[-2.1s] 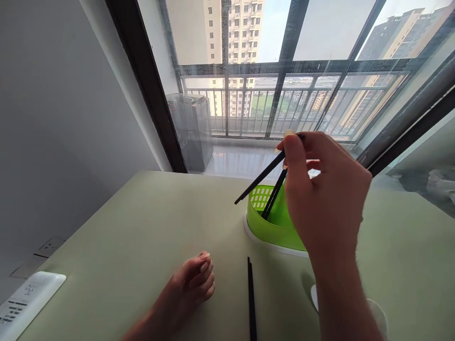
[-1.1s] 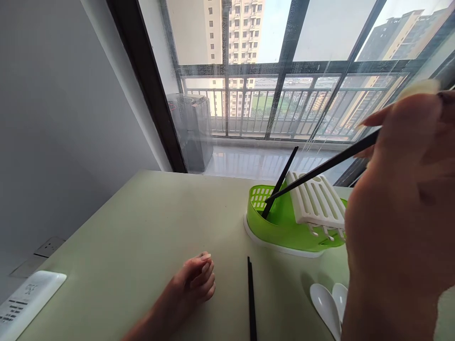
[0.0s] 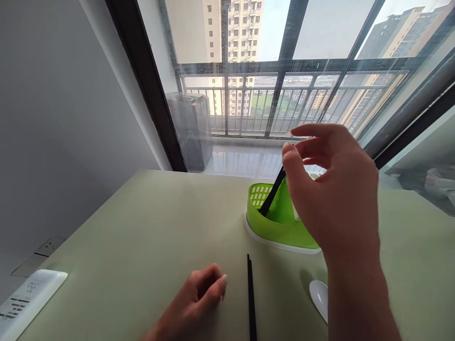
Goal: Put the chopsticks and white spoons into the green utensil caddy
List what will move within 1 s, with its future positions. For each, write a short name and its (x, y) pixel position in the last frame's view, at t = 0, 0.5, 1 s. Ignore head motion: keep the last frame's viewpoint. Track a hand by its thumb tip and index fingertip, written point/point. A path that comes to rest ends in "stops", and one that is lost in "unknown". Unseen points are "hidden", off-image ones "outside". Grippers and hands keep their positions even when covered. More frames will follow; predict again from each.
pair of black chopsticks: (276, 186) (287, 170) (287, 170)
pair of black chopsticks: (252, 298) (252, 297) (226, 296)
left hand: (223, 271)/(214, 292) (247, 340)/(272, 332) (230, 317)/(238, 304)
right hand: (295, 150)/(296, 135) (225, 206)/(220, 206) (221, 218)/(213, 221)

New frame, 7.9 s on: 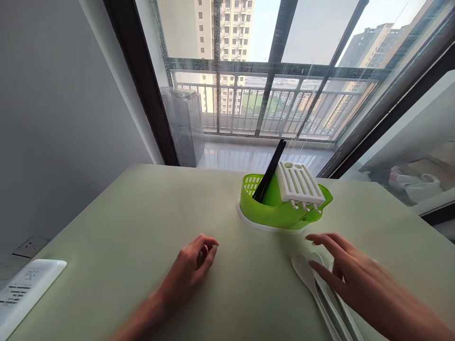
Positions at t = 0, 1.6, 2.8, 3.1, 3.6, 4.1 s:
white soup spoon: (309, 281) (288, 172) (272, 198) (269, 203) stops
right hand: (310, 259)/(306, 244) (297, 169)/(295, 157) (275, 197)/(268, 197) (271, 202)/(266, 202) (271, 203)/(269, 204) (269, 203)/(268, 206)

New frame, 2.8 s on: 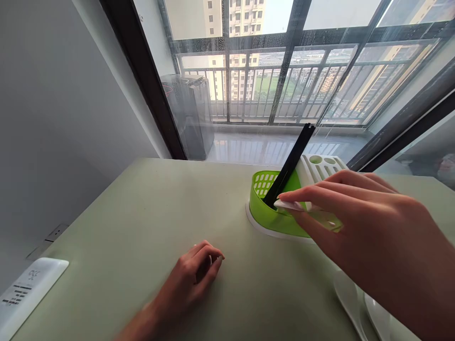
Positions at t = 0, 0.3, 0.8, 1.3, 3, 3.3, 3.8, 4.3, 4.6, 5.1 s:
white soup spoon: (350, 303) (350, 303) (350, 303) (350, 303) (350, 303) (350, 303) (323, 295) (304, 289) (253, 278) (226, 254)
left hand: (220, 261)/(223, 264) (220, 262)/(223, 265) (219, 263)/(223, 265) (219, 263)/(223, 266) (221, 265)/(224, 268) (221, 267)/(225, 270) (221, 268)/(226, 270) (222, 269)/(227, 270) (222, 268)/(227, 267) (215, 258)/(219, 245)
right hand: (296, 207)/(285, 205) (289, 213)/(281, 211) (290, 214)/(286, 214) (286, 214)/(284, 216) (304, 275)/(299, 245) (311, 282)/(292, 237) (336, 320)/(332, 274) (308, 323)/(292, 295) (258, 305)/(242, 281) (227, 269)/(218, 259)

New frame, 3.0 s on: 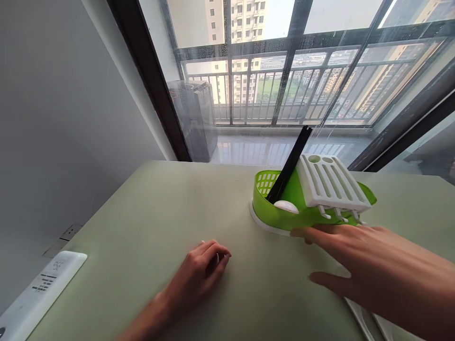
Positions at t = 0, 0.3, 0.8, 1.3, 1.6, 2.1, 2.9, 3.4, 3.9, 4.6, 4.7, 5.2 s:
white soup spoon: (358, 314) (358, 314) (326, 294) (305, 281) (256, 270) (230, 247) (223, 236) (225, 259) (224, 259) (212, 259) (211, 260) (187, 258)
white soup spoon: (387, 329) (387, 329) hidden hidden hidden hidden hidden hidden (237, 266) (232, 264) (228, 267) (215, 274)
left hand: (227, 258)/(229, 261) (226, 260)/(230, 263) (227, 261)/(231, 263) (227, 262)/(232, 264) (227, 261)/(232, 261) (221, 252)/(224, 240) (224, 251)/(222, 230) (225, 251)/(220, 227) (225, 252)/(220, 228) (220, 245)/(218, 234) (219, 243)/(218, 237) (194, 224)/(204, 237)
right hand: (304, 264)/(299, 238) (311, 273)/(293, 231) (338, 313)/(333, 268) (310, 314)/(294, 286) (261, 296)/(246, 273) (232, 261)/(223, 252) (227, 245)/(214, 232) (226, 243)/(213, 229) (228, 246)/(215, 231) (222, 246)/(214, 230) (221, 246)/(213, 230) (204, 265)/(197, 262)

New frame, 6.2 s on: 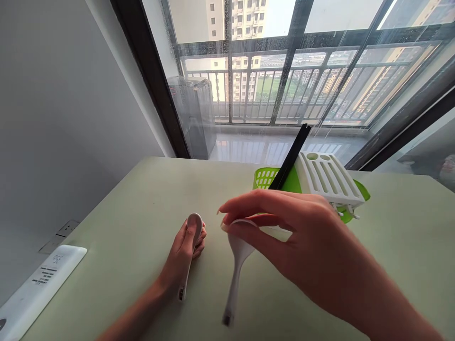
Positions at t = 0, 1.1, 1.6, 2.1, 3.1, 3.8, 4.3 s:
white soup spoon: (191, 244) (198, 249) stops
white soup spoon: (240, 254) (281, 191) (284, 181) (287, 172) (272, 190) (276, 193) (273, 194)
left hand: (197, 217)/(205, 231) (209, 224)/(212, 235) (209, 225)/(211, 236) (210, 224)/(211, 238) (211, 226)/(209, 244) stops
right hand: (234, 227)/(221, 221) (305, 160)/(315, 150) unknown

